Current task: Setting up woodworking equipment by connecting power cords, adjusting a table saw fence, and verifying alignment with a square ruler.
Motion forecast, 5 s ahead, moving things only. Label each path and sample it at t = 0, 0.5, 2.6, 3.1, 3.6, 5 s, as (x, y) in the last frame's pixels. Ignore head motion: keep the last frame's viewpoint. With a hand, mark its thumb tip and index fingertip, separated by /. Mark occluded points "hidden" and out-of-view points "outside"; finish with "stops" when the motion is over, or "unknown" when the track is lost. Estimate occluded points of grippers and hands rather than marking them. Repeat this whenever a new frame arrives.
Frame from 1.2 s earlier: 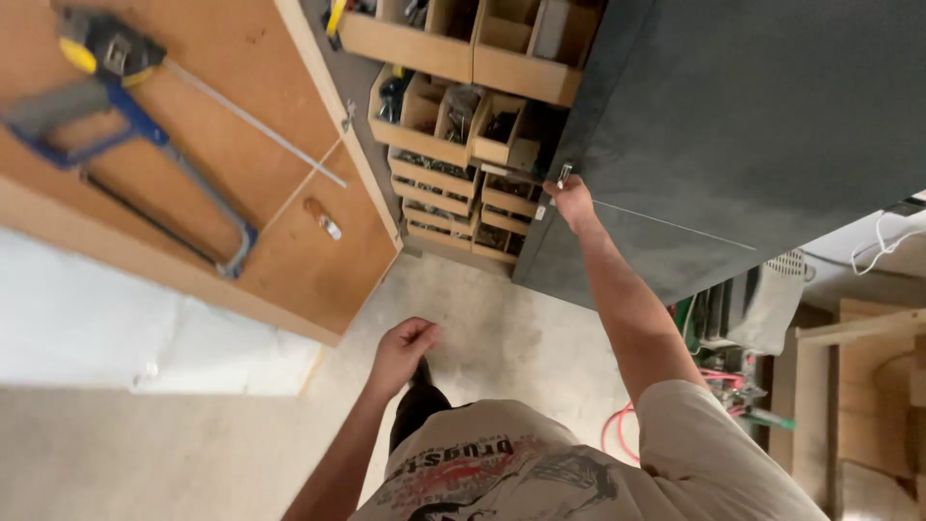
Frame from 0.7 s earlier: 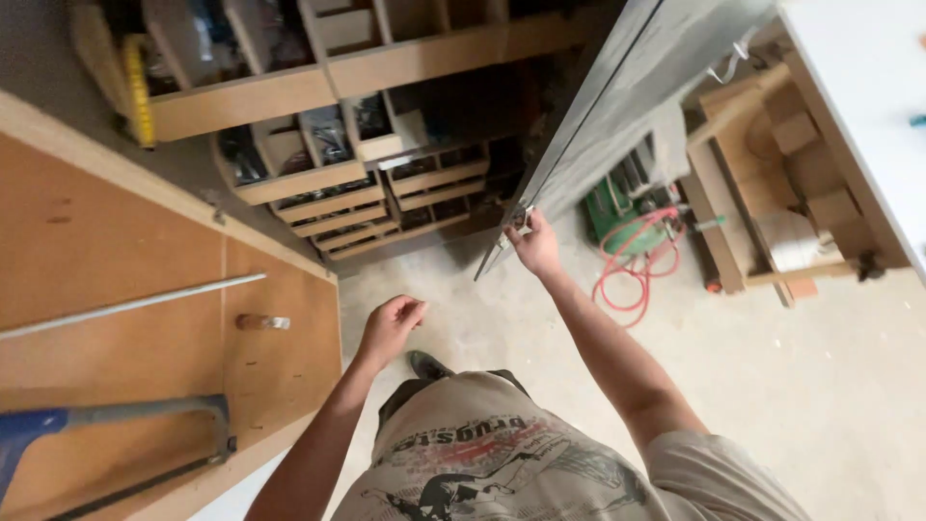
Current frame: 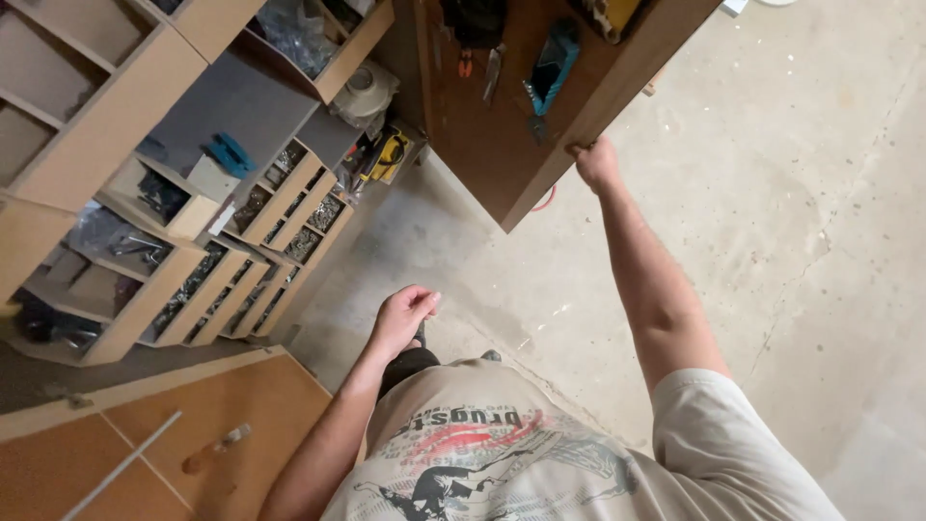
dark gray cabinet door with wooden inner side: (535, 94) (536, 60) hidden hidden hidden hidden
left hand: (436, 297)/(437, 300) (417, 257)/(419, 262) unknown
right hand: (565, 147)/(574, 136) (607, 122)/(616, 119) (700, 396)/(683, 391) (836, 407)/(807, 407) outside outside

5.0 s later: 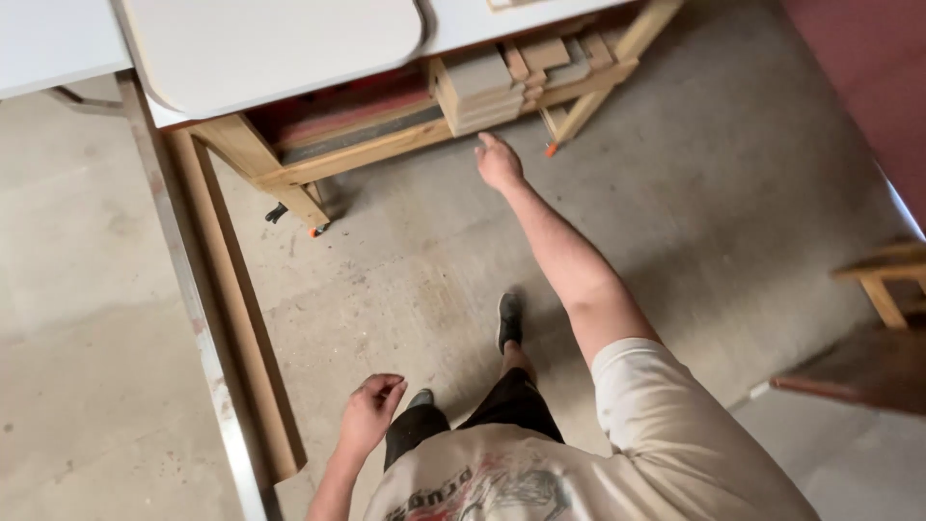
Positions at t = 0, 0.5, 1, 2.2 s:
black metal square ruler: hidden hidden (478, 86) outside
left hand: (401, 388)/(402, 388) (455, 365)/(454, 371) (463, 422)/(462, 425) outside
right hand: (474, 148)/(477, 142) (447, 87)/(450, 79) (485, 110)/(501, 98) outside

